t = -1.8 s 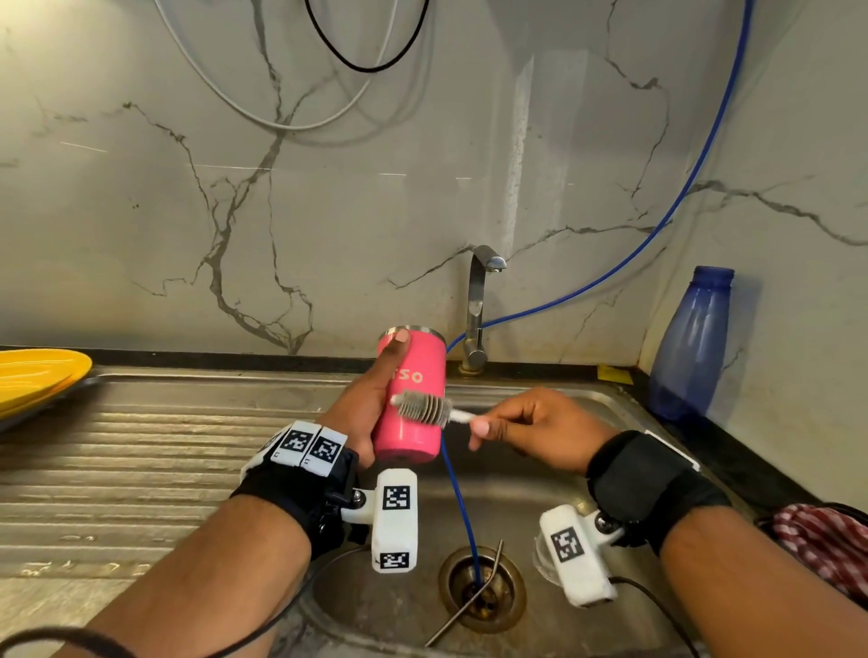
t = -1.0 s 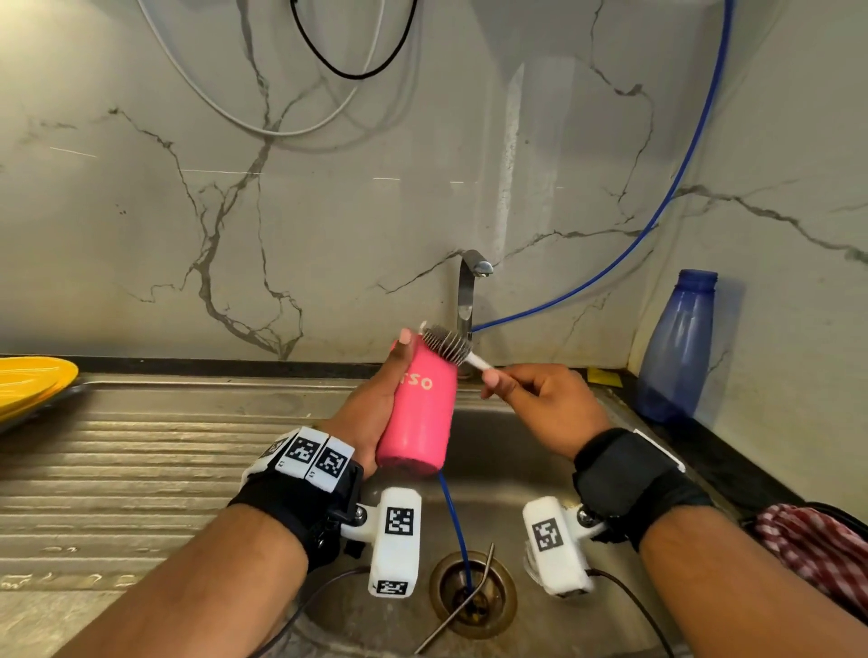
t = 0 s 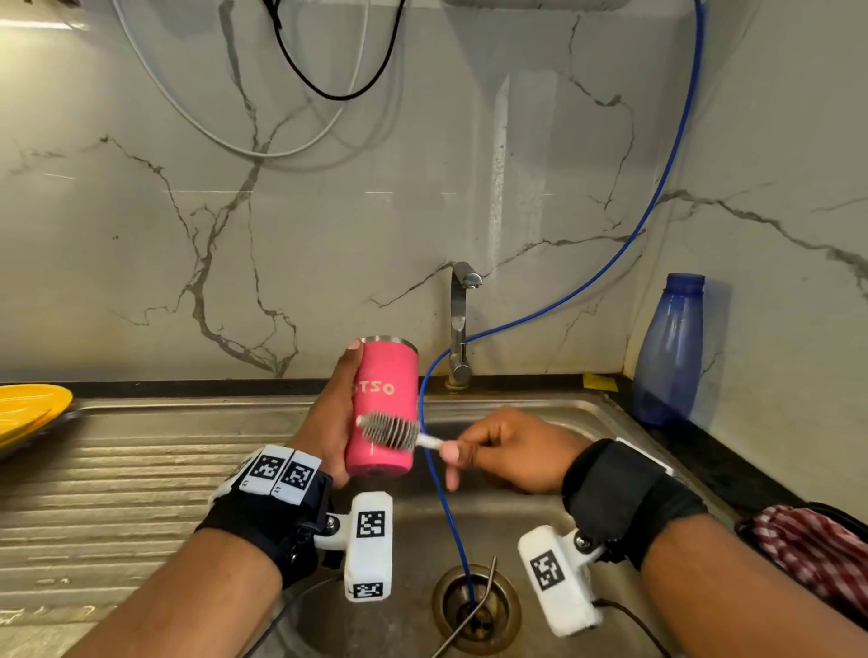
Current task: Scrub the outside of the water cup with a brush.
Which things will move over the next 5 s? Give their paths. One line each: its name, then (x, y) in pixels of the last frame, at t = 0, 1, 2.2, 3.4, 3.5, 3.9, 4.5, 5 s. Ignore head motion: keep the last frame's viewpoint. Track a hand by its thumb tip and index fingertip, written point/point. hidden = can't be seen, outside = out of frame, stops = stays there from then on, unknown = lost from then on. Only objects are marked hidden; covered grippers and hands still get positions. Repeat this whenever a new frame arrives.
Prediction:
pink tumbler cup: (384, 406) (373, 400) (409, 407) (406, 409) (410, 411) (373, 392) (401, 418) (390, 396)
grey and white bottle brush: (404, 434) (404, 435) (445, 361) (436, 366) (443, 359) (414, 423) (408, 399) (408, 419)
left hand: (363, 347)/(410, 383) (355, 341)/(386, 371) (404, 353)/(425, 383) (392, 347)/(424, 378) (396, 349)/(424, 378) (355, 346)/(390, 373) (377, 357)/(417, 382) (364, 349)/(407, 375)
right hand: (444, 444)/(450, 476) (440, 441)/(454, 474) (474, 380)/(481, 419) (469, 387)/(477, 419) (473, 378)/(481, 413) (449, 430)/(456, 454) (447, 411)/(464, 435) (444, 430)/(465, 444)

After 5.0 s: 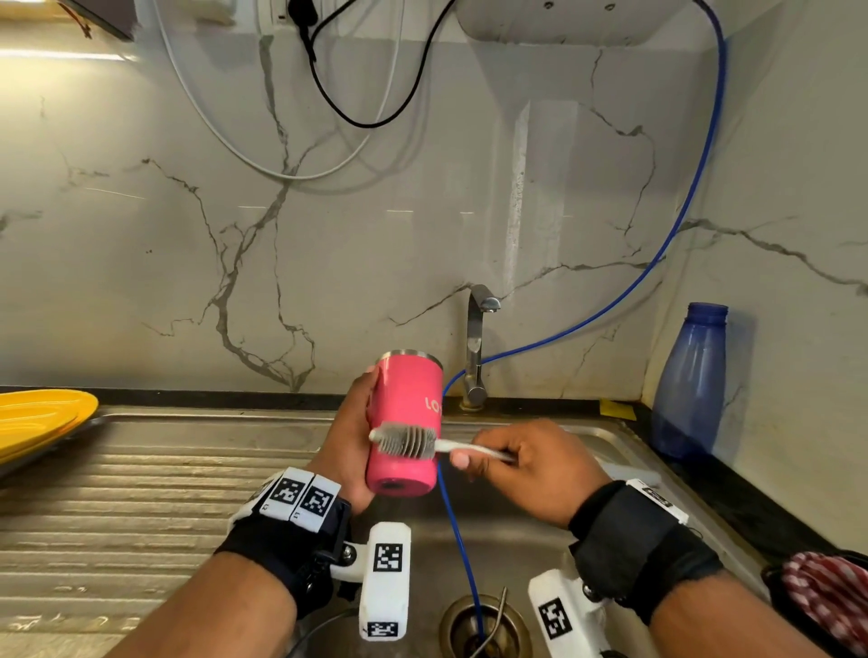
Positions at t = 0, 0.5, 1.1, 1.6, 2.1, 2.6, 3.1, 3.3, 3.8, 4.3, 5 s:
pink tumbler cup: (406, 417) (410, 407) (414, 436) (403, 416) (419, 430) (425, 431) (426, 428) (399, 424) (431, 431) (397, 409) (442, 435)
grey and white bottle brush: (423, 442) (421, 433) (435, 419) (423, 447) (474, 372) (453, 389) (475, 369) (428, 414) (465, 385) (412, 435) (487, 367)
left hand: (382, 369)/(423, 396) (406, 365)/(439, 397) (397, 364)/(437, 398) (377, 360)/(433, 397) (406, 374)/(436, 408) (406, 375)/(434, 397) (410, 372)/(434, 395) (373, 362)/(404, 381) (423, 374)/(440, 401) (378, 367)/(401, 389) (450, 392)/(457, 414)
right hand: (459, 456)/(479, 469) (462, 439)/(478, 464) (475, 430)/(502, 460) (458, 455)/(498, 473) (495, 397)/(525, 443) (477, 415)/(510, 454) (498, 395)/(526, 443) (455, 436)/(499, 474) (491, 406)/(524, 451) (439, 452)/(485, 487) (509, 389)/(538, 441)

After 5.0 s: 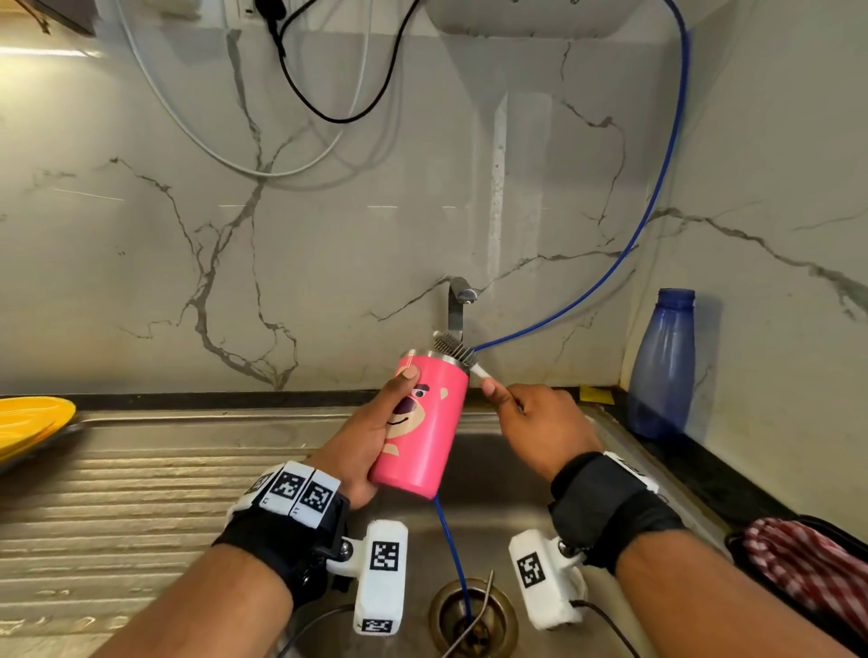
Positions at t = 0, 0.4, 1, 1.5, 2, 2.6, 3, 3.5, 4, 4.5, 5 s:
pink tumbler cup: (422, 425) (382, 414) (413, 423) (377, 408) (408, 424) (396, 429) (413, 429) (384, 411) (418, 429) (389, 416) (411, 435)
grey and white bottle brush: (464, 357) (414, 403) (453, 362) (405, 448) (448, 364) (424, 422) (450, 368) (414, 444) (458, 360) (412, 443) (459, 354)
left hand: (426, 381)/(437, 404) (365, 362)/(397, 378) (416, 374)/(430, 402) (350, 359)/(394, 385) (400, 361)/(435, 403) (383, 362)/(416, 390) (390, 372)/(428, 399) (360, 360)/(404, 386) (405, 368)/(430, 394) (374, 361)/(404, 391) (399, 375)/(420, 403)
right hand: (485, 377)/(515, 426) (437, 423)/(488, 457) (476, 381)/(513, 429) (433, 458)/(491, 483) (469, 388)/(505, 435) (450, 431)/(503, 458) (470, 390)/(505, 436) (439, 456)/(494, 482) (479, 383)/(512, 430) (438, 447)/(497, 472) (483, 379)/(496, 403)

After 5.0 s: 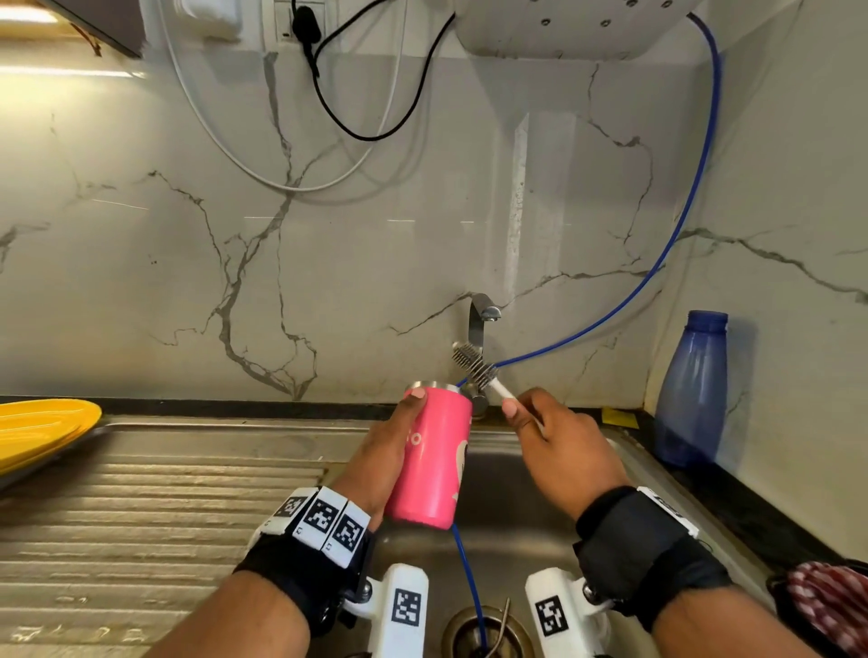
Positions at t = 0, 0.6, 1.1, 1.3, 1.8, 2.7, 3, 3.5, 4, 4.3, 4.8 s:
pink tumbler cup: (431, 454) (395, 425) (427, 442) (403, 440) (439, 443) (432, 444) (412, 431) (429, 450) (401, 432) (444, 454) (399, 436)
grey and white bottle brush: (483, 373) (422, 451) (465, 384) (433, 434) (484, 371) (467, 391) (432, 456) (468, 382) (435, 463) (482, 380) (425, 480)
left hand: (422, 392)/(441, 421) (380, 376)/(414, 405) (417, 385)/(438, 416) (391, 378)/(415, 404) (405, 380)/(447, 415) (409, 388)/(431, 409) (399, 384)/(426, 413) (408, 386)/(444, 423) (370, 372)/(419, 404) (419, 384)/(459, 423) (373, 383)/(404, 435)
right hand: (508, 400)/(520, 424) (463, 461)/(469, 481) (497, 410)/(498, 430) (467, 447)/(471, 468) (510, 395)/(509, 419) (494, 410)/(504, 440) (461, 466)/(468, 491) (493, 406)/(495, 434) (465, 470)/(470, 487) (504, 402)/(508, 430) (455, 484)/(463, 483)

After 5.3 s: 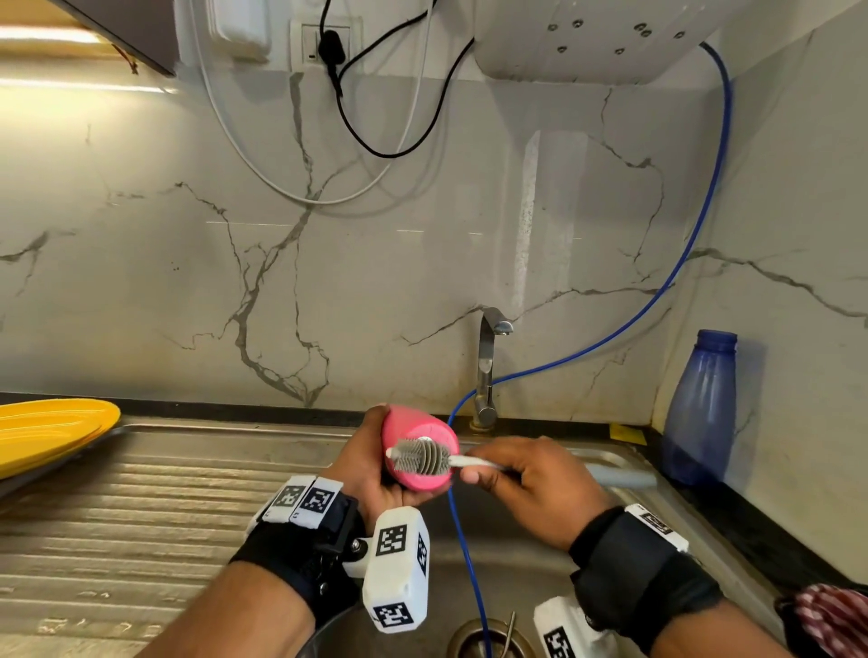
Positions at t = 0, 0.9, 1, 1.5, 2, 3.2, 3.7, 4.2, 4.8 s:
pink tumbler cup: (418, 442) (404, 439) (403, 442) (401, 442) (408, 449) (453, 463) (445, 447) (420, 439) (422, 415)
grey and white bottle brush: (435, 459) (422, 467) (439, 429) (437, 431) (447, 427) (480, 400) (494, 386) (502, 396) (476, 441)
left hand: (405, 408)/(434, 457) (392, 410)/(421, 445) (392, 409)/(420, 443) (390, 411)/(419, 444) (394, 408)/(425, 445) (479, 434)/(447, 387) (456, 417)/(453, 405) (468, 437)/(421, 390) (433, 465)/(428, 376)
right hand: (468, 466)/(459, 461) (462, 467)/(483, 488) (470, 450)/(489, 477) (464, 456)/(491, 482) (473, 450)/(494, 476) (504, 422)/(525, 449) (522, 411)/(532, 450) (526, 418)/(540, 444) (506, 438)/(507, 451)

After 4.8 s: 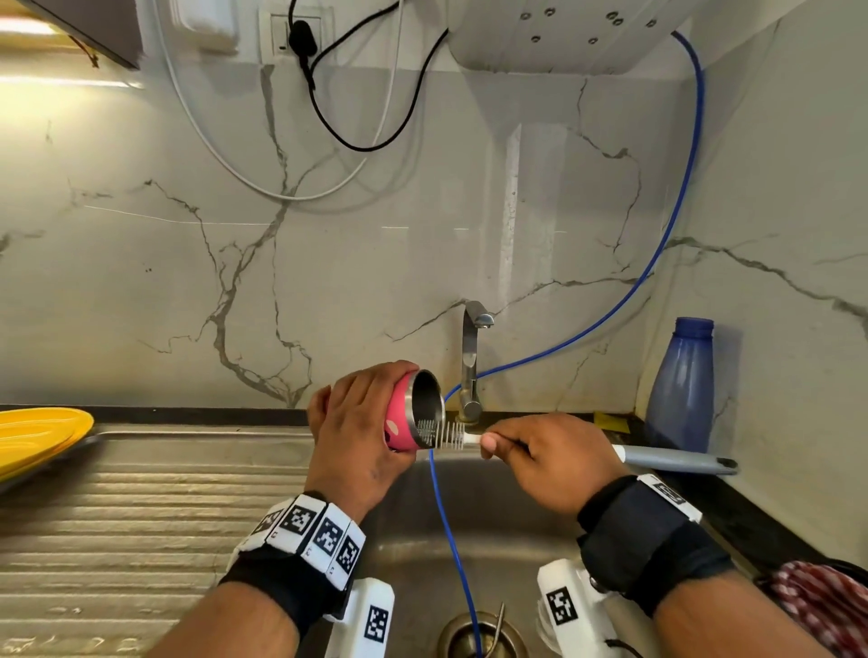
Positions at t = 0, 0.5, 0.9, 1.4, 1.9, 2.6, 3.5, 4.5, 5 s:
pink tumbler cup: (404, 411) (433, 443) (399, 406) (427, 455) (404, 437) (406, 419) (436, 443) stops
grey and white bottle brush: (458, 436) (472, 415) (449, 407) (468, 388) (435, 399) (452, 392) (482, 369) (468, 369) (473, 374)
left hand: (417, 461)/(408, 372) (443, 493)/(449, 396) (434, 442)/(384, 370) (461, 425)/(419, 403) (447, 424)/(395, 391) (448, 431)/(387, 381) (470, 419)/(430, 379) (461, 414)/(443, 384) (456, 421)/(429, 382)
right hand: (489, 431)/(491, 443) (512, 419)/(502, 408) (476, 416)/(473, 423) (490, 412)/(486, 418) (464, 416)/(461, 420) (474, 415)/(468, 420) (503, 398)/(496, 390) (494, 398)/(485, 383) (494, 401)/(483, 391)

